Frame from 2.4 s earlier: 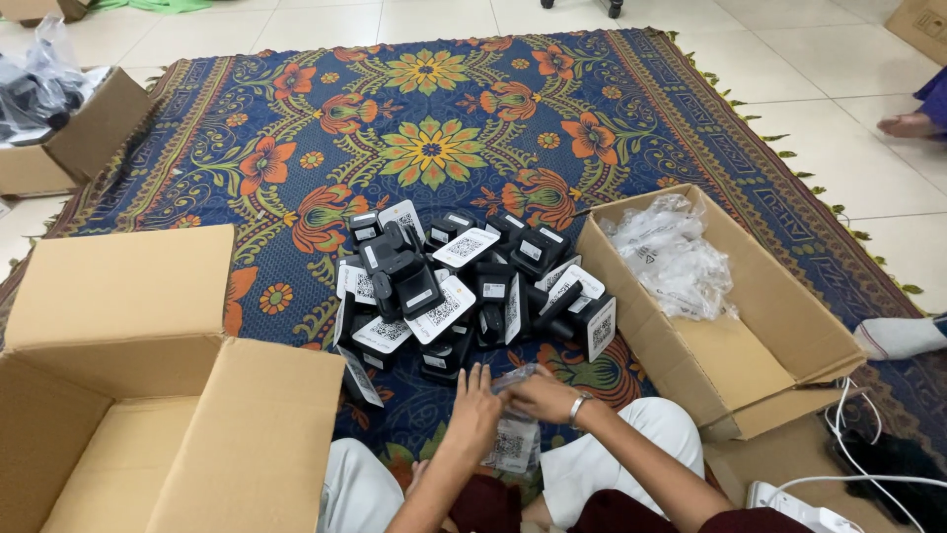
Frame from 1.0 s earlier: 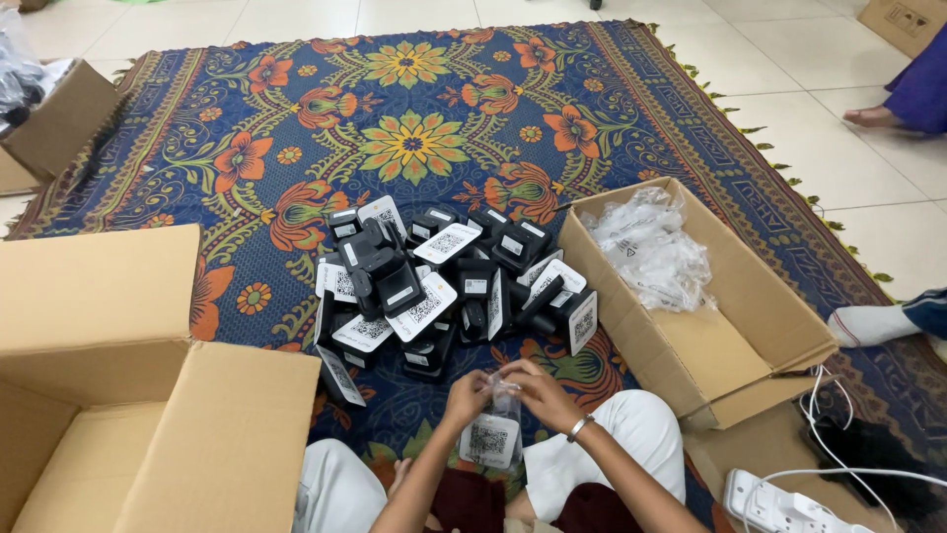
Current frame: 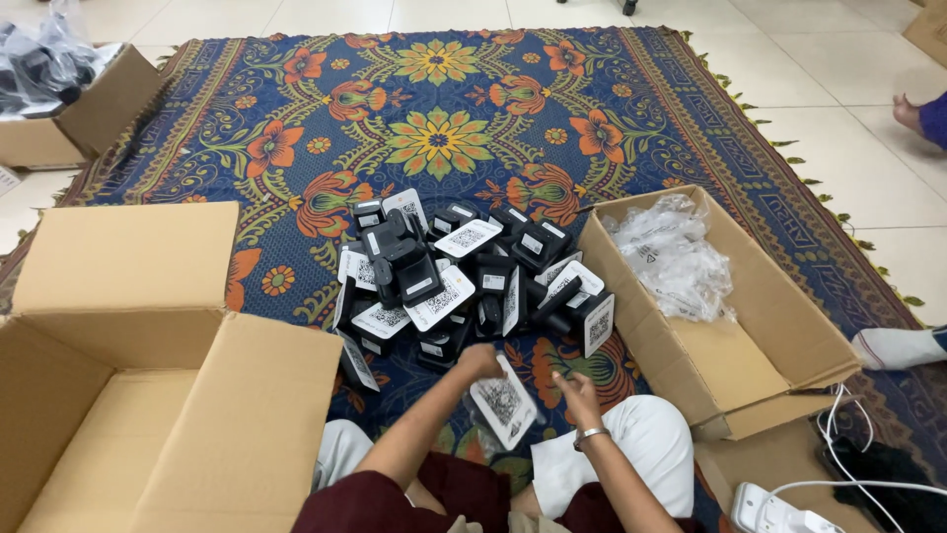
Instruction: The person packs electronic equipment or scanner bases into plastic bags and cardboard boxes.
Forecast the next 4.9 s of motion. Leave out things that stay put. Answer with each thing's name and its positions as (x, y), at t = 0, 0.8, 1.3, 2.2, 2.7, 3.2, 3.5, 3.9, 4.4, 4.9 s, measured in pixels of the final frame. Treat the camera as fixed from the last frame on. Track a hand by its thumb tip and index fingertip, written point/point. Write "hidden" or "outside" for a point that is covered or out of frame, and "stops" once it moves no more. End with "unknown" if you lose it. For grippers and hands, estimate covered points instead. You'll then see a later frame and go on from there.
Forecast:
QR code stand wrapped in plastic: (503, 404) (160, 365) outside outside outside outside outside hidden hidden hidden
clear plastic bag: hidden hidden hidden hidden hidden hidden hidden hidden (678, 300) (681, 276)
left hand: (508, 377)/(492, 361) (219, 396)/(236, 357) outside outside/(98, 495) outside/(66, 505) (170, 305)/(177, 284) (398, 274)/(401, 257) (592, 304)/(596, 277) (632, 337)/(641, 303) (601, 327)/(598, 303)
right hand: (554, 372)/(572, 368) (264, 372)/(261, 300) (23, 506)/outside (150, 514)/(109, 515) (119, 509)/(83, 512) (229, 337)/(215, 306) (415, 306)/(415, 282) (601, 296)/(604, 280) (654, 336)/(640, 321) (680, 275)/(686, 261)

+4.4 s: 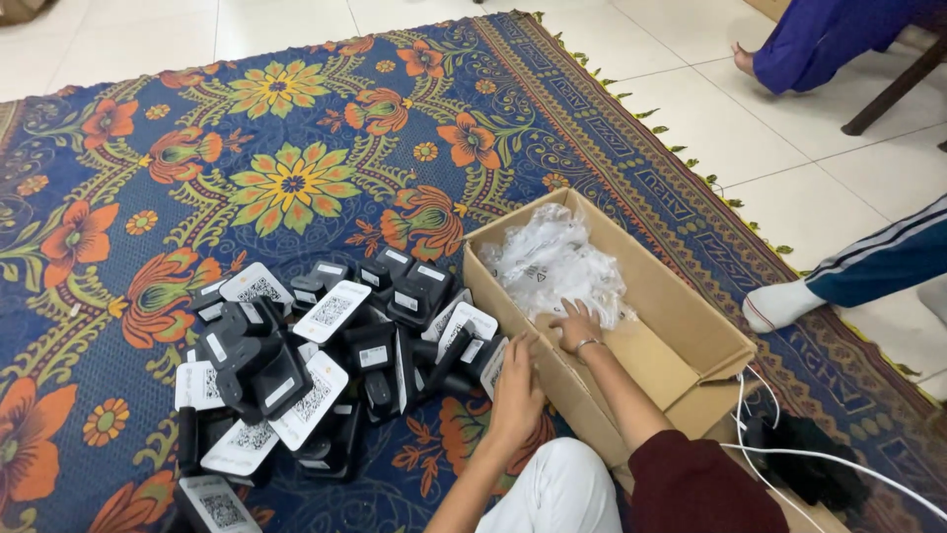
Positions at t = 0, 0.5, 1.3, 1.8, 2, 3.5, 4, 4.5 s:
clear plastic bag: (580, 296) (564, 297) outside outside outside (328, 495) (344, 506) (349, 503)
left hand: (531, 374)/(531, 334) (493, 376)/(485, 348) (283, 508)/(288, 498) outside/(248, 506) (344, 526)/(310, 494) (200, 516)/(226, 518) (209, 495)/(232, 501) (215, 487)/(239, 488)
right hand: (565, 339)/(550, 325) (564, 295)/(566, 280) (355, 505)/(366, 482) (401, 464)/(397, 466) (381, 485)/(380, 484) (424, 453)/(424, 456) (439, 464)/(435, 463) (431, 485)/(420, 437)

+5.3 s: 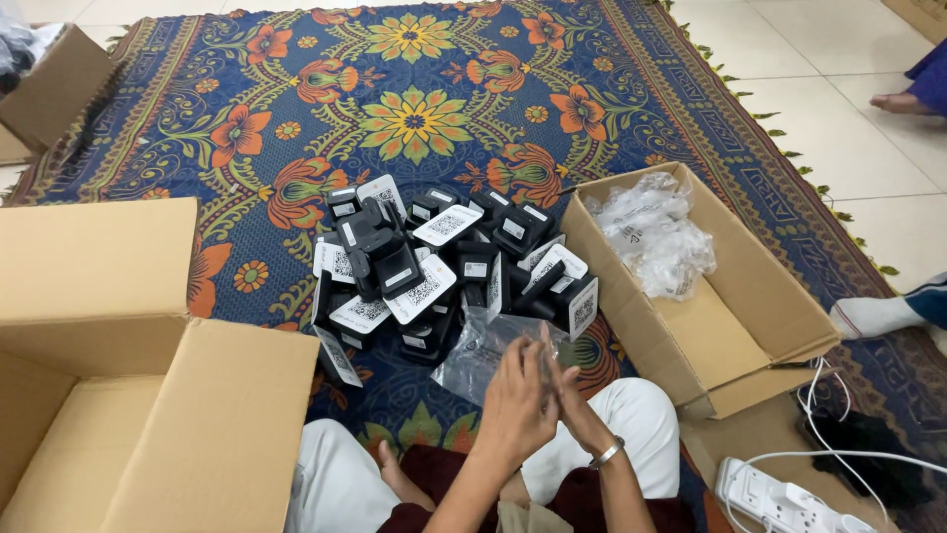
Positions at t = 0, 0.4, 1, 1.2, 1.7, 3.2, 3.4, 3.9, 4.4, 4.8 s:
black stand with white QR code plate: (579, 305) (579, 305) (577, 303) (579, 308) (518, 403) (583, 376) (584, 383) (528, 391) (474, 384) (470, 390)
clear plastic bag: (482, 355) (503, 356) (523, 375) (517, 375) (482, 372) (446, 371) (485, 384) (494, 434) (460, 390) (482, 390)
left hand: (550, 393)/(535, 342) (531, 374)/(520, 345) (495, 376)/(498, 354) (486, 369)/(493, 356) (458, 371)/(455, 351) (408, 363)/(414, 334) (450, 367)/(464, 329) (466, 360)/(479, 334) (514, 400)/(531, 353) (527, 412)/(549, 367)
right hand: (573, 370)/(544, 344) (572, 371)/(534, 343) (557, 334)/(603, 279) (557, 331)/(601, 287) (515, 446)/(522, 368) (621, 359)/(602, 359) (629, 359)/(603, 350) (579, 368)/(561, 368) (526, 393)/(518, 379) (494, 392)/(511, 372)

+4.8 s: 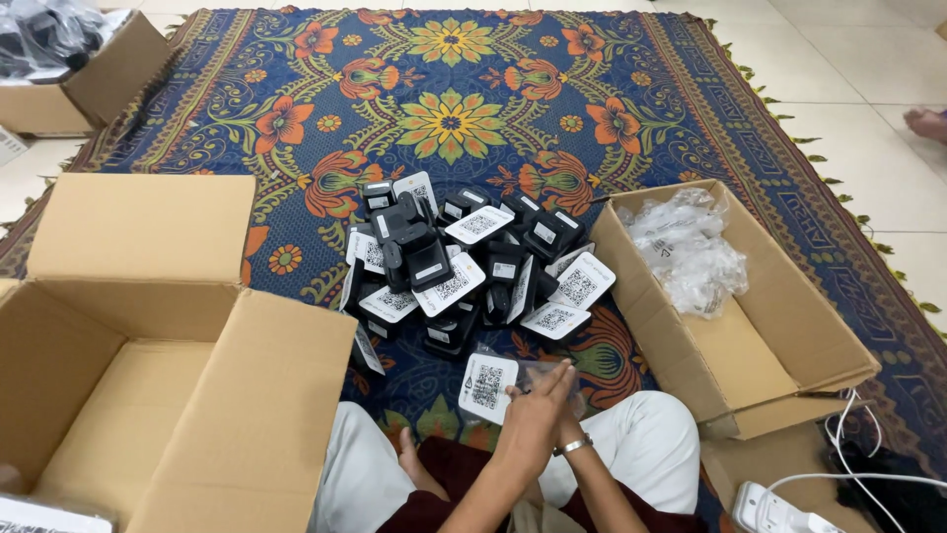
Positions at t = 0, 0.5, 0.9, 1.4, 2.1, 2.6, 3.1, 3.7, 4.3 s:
black stand with white QR code plate: (488, 386) (500, 428) (480, 421) (488, 422) (488, 421) (511, 423) (528, 351) (386, 239) (22, 398)
clear plastic bag: (500, 388) (499, 414) (486, 394) (496, 391) (491, 405) (512, 420) (528, 358) (381, 239) (15, 392)
left hand: (545, 411)/(570, 369) (479, 400)/(479, 359) (455, 363)/(459, 353) (446, 357)/(438, 313) (497, 376)/(496, 362) (532, 415)/(524, 372) (517, 310)/(495, 319) (368, 276)/(362, 267) (14, 402)/outside
right hand: (510, 392)/(527, 374) (494, 386)/(490, 379) (548, 394)/(528, 389) (553, 367)/(562, 335) (517, 380)/(514, 374) (516, 375)/(513, 376) (553, 352)/(584, 352) (409, 287)/(420, 233) (122, 372)/(86, 328)

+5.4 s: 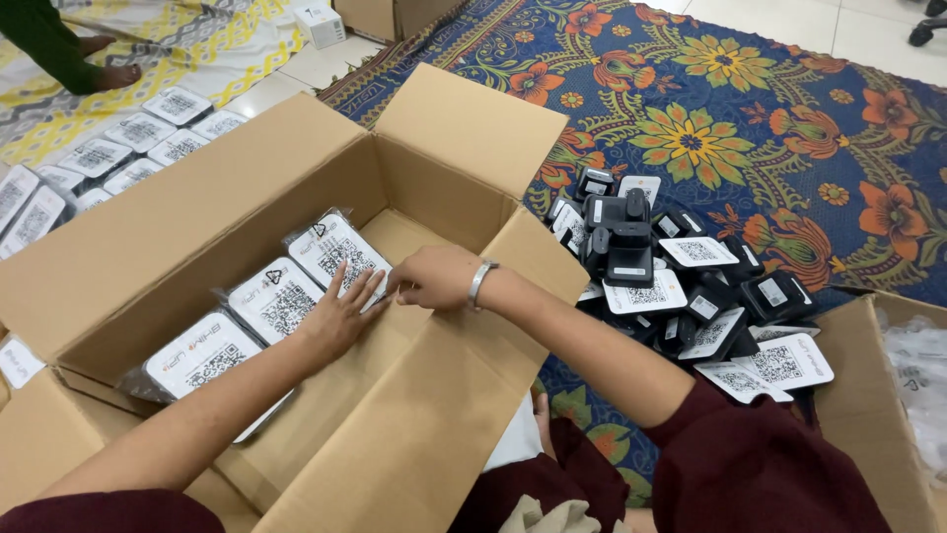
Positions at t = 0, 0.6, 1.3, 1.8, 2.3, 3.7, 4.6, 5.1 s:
black stand with white QR code plate: (340, 258) (349, 295) stops
clear plastic bag: (336, 253) (347, 291) stops
clear plastic bag: hidden hidden outside outside (812, 440) (632, 341) (711, 400) (711, 429)
left hand: (356, 325)/(389, 293) (671, 272)/(694, 237) (886, 460)/(930, 437) (879, 444)/(890, 425) (814, 408)/(800, 358) (592, 330)/(603, 340) (610, 384)/(620, 348) (640, 379)/(643, 355)
right hand: (402, 305)/(393, 298) (684, 283)/(694, 258) (946, 484)/(930, 460) outside (859, 421)/(849, 393) (698, 428)/(672, 450) (840, 461)/(821, 476) (838, 474)/(817, 498)

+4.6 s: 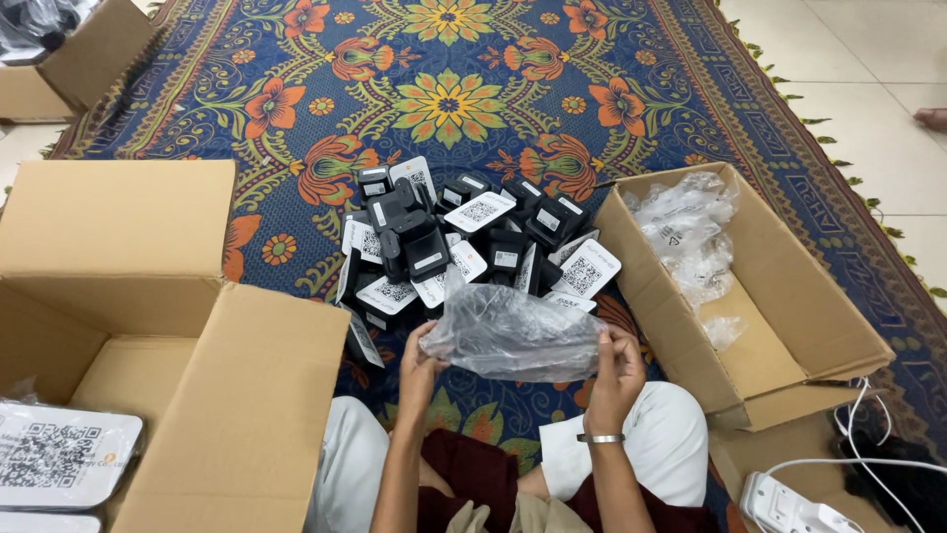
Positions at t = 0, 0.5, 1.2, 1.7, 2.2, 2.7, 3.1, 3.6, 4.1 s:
clear plastic bag: (515, 335) (522, 360) (505, 357) (496, 353) (497, 362) (468, 356) (496, 344) (416, 338) (431, 349)
black stand with white QR code plate: (363, 338) (363, 338) (363, 338) (363, 338) (363, 338) (363, 338) (363, 338) (413, 364) (459, 388)
left hand: (440, 363)/(437, 324) (443, 354)/(450, 325) (421, 331)/(428, 348) (410, 325)/(419, 344) (412, 314)/(418, 331) (550, 379)/(516, 344) (454, 355)/(462, 342) (386, 360)/(383, 321) (412, 359)/(412, 328)
right hand: (606, 336)/(601, 354) (618, 341)/(613, 368) (593, 338)/(590, 338) (571, 348)/(576, 352) (570, 359)/(568, 323) (572, 383)/(544, 335) (589, 344)/(555, 343) (396, 362)/(388, 331) (480, 405)/(471, 402)

